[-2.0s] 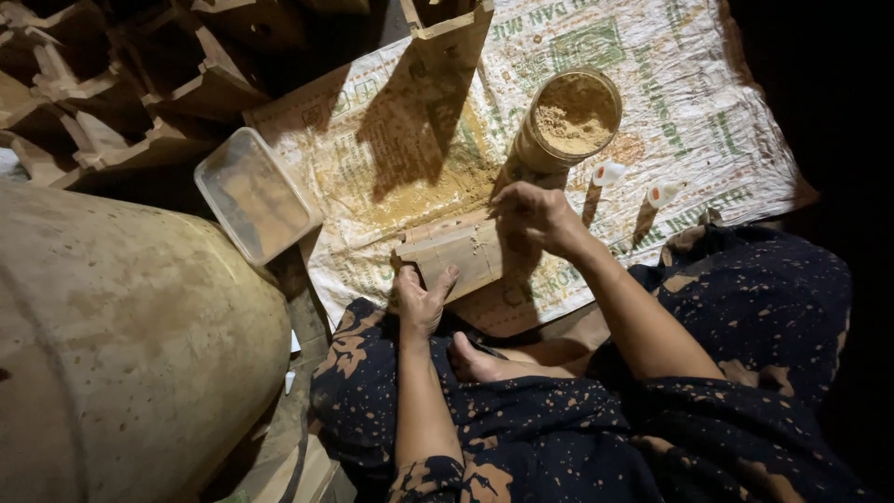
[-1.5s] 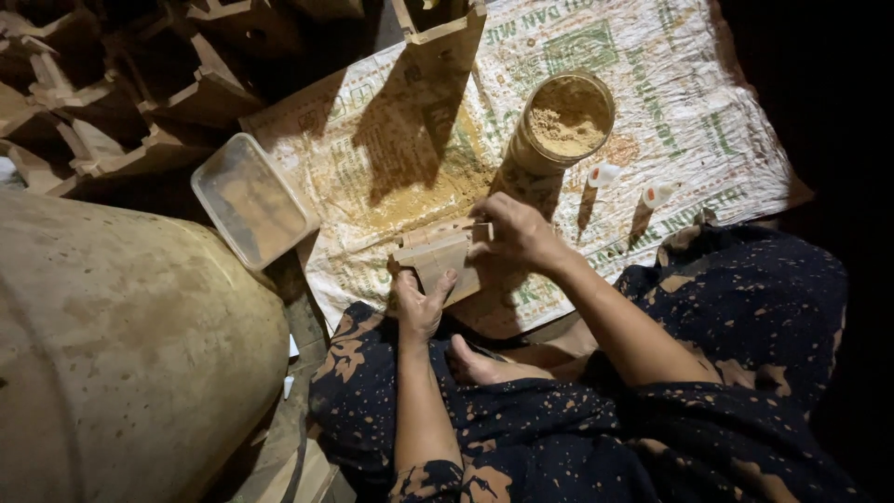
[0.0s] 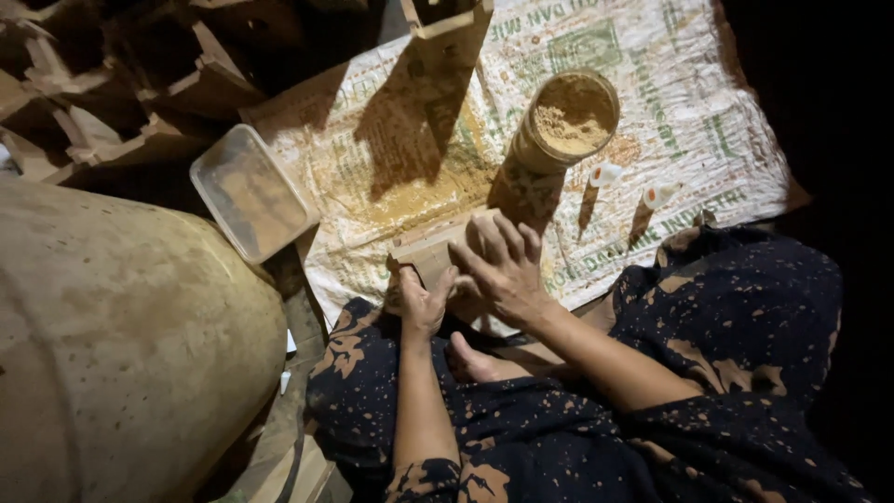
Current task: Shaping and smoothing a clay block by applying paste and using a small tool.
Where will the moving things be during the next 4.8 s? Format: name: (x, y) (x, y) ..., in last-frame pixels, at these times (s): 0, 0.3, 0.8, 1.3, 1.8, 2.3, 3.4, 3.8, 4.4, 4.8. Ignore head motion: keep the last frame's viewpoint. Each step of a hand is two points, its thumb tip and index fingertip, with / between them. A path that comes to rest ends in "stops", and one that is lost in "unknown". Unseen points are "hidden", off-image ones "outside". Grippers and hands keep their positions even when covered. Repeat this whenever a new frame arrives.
left hand: (456, 270)/(439, 269) (452, 270)/(438, 273) (474, 283)/(445, 272) (466, 279)/(441, 274) (452, 284)/(441, 276) (452, 286)/(438, 276) (456, 282)/(440, 278) (456, 275)/(439, 277) (463, 282)/(444, 277) (471, 279)/(443, 274)
right hand: (452, 270)/(454, 237) (456, 251)/(458, 228) (551, 133)/(562, 132) (477, 230)/(475, 233) (434, 271)/(434, 238) (427, 285)/(425, 246) (432, 282)/(426, 248) (438, 273)/(436, 248) (484, 204)/(489, 186) (575, 105)/(578, 108)

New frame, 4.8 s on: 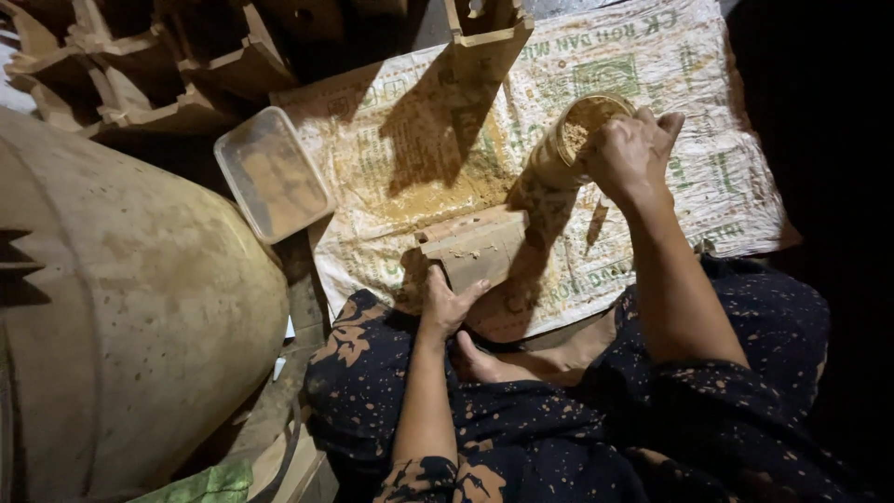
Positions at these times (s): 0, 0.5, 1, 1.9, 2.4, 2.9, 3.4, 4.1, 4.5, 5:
left hand: (486, 286)/(456, 277) (485, 281)/(461, 274) (439, 262)/(458, 266) (459, 271)/(463, 261) (434, 253)/(466, 244) (490, 281)/(457, 270) (451, 270)/(453, 253) (435, 249)/(461, 257) (440, 249)/(462, 249) (470, 277)/(453, 272)
right hand: (611, 133)/(613, 136) (473, 237)/(475, 239) (441, 276)/(438, 245) (456, 252)/(455, 240) (437, 232)/(437, 218) (590, 134)/(597, 144) (463, 248)/(462, 237) (440, 237)/(437, 222) (438, 233)/(432, 210) (459, 264)/(457, 243)

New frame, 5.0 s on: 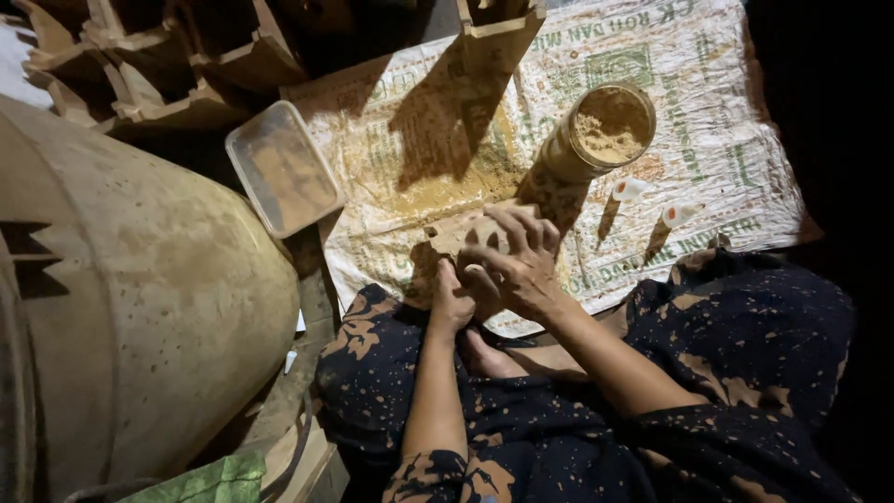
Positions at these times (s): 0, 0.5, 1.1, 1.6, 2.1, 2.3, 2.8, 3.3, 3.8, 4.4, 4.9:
left hand: (478, 276)/(461, 270) (485, 285)/(467, 266) (476, 277)/(467, 270) (475, 268)/(470, 269) (490, 282)/(461, 270) stops
right hand: (467, 263)/(465, 241) (454, 274)/(451, 245) (447, 282)/(441, 252) (455, 282)/(452, 248) (491, 263)/(492, 238) (496, 262)/(497, 238) (509, 239)/(511, 214) (509, 222)/(505, 214) (619, 143)/(616, 151) (523, 225)/(521, 218) (527, 217)/(524, 206)

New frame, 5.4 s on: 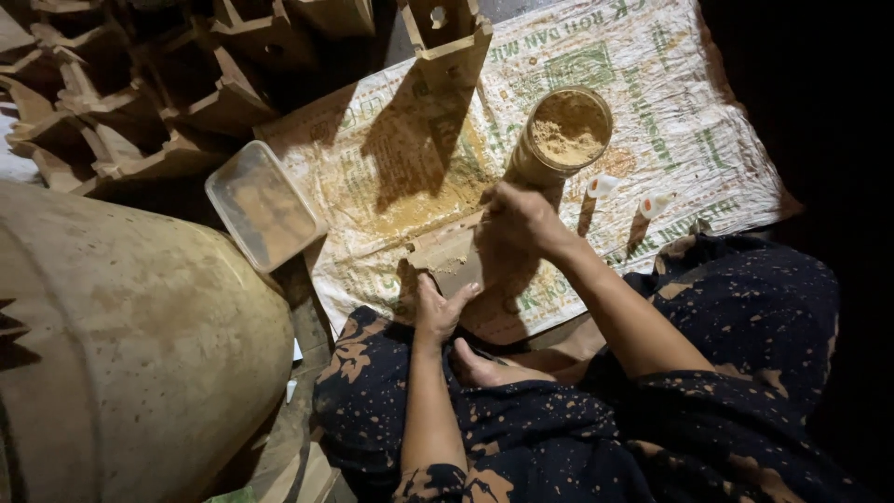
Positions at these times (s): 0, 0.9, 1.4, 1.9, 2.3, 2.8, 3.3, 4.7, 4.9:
right hand: (488, 217)/(485, 203) (579, 135)/(582, 141) (500, 224)/(505, 214) (503, 214)/(503, 202) (505, 215)/(497, 192) (581, 132)/(582, 134) (560, 162)/(556, 169) (562, 137)/(554, 136) (575, 131)/(581, 138)

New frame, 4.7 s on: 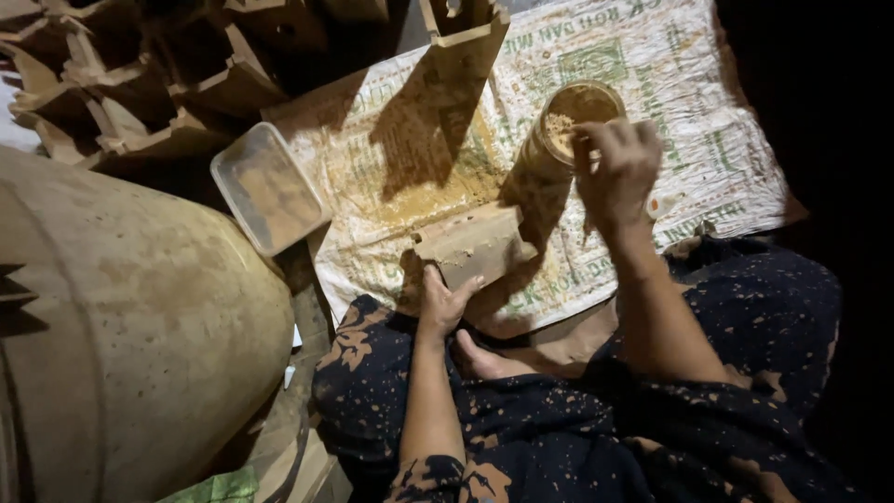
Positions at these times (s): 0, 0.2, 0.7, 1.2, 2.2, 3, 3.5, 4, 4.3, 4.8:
small white glue bottle: (662, 209) (662, 209) (662, 209) (662, 209) (662, 209) (671, 219) (508, 245) (442, 267) stops
left hand: (481, 281)/(451, 275) (481, 282)/(452, 276) (472, 286)/(450, 280) (465, 288)/(448, 279) (481, 280)/(456, 273) (463, 271)/(453, 264) (426, 281)/(442, 276) (412, 280)/(447, 264) (413, 280)/(448, 258) (414, 276)/(453, 252)
right hand: (578, 142)/(571, 140) (591, 137)/(597, 144) (498, 215)/(499, 220) (475, 250)/(471, 242) (491, 259)/(487, 250) (661, 206)/(674, 215) (504, 255)/(515, 231) (459, 273)/(456, 260) (462, 273)/(459, 259) (450, 273)/(451, 260)

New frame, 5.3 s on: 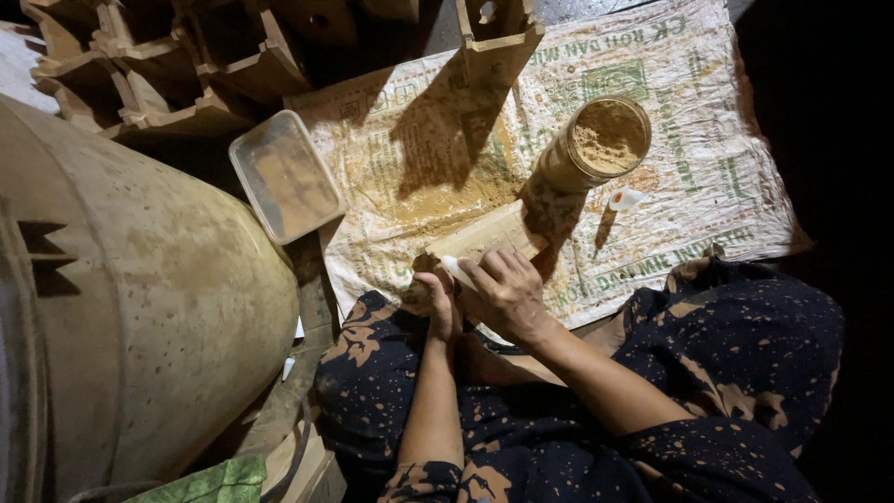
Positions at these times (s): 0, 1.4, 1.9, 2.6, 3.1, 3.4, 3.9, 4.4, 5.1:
tan hollow rectangular block: (481, 246) (482, 248) (482, 252) (477, 252) (475, 252) (473, 252) (471, 255) (463, 253) (446, 225)
small white glue bottle: (460, 271) (478, 261) (486, 256) (504, 248) (513, 243) (522, 241) (536, 239) (586, 241) (671, 248)
left hand: (421, 268)/(462, 252) (417, 267)/(448, 287) (426, 265)/(464, 268) (418, 267)/(451, 276) (411, 263)/(452, 267) (410, 270)/(442, 275) (413, 273)/(445, 268) (420, 278)/(420, 263) (467, 270)/(440, 247)
right hand: (462, 274)/(468, 265) (477, 266)/(485, 259) (485, 262)/(490, 255) (501, 255)/(506, 250) (507, 250)/(516, 247) (515, 245)/(524, 241) (532, 244)/(537, 237) (578, 250)/(590, 242) (645, 242)/(664, 240)

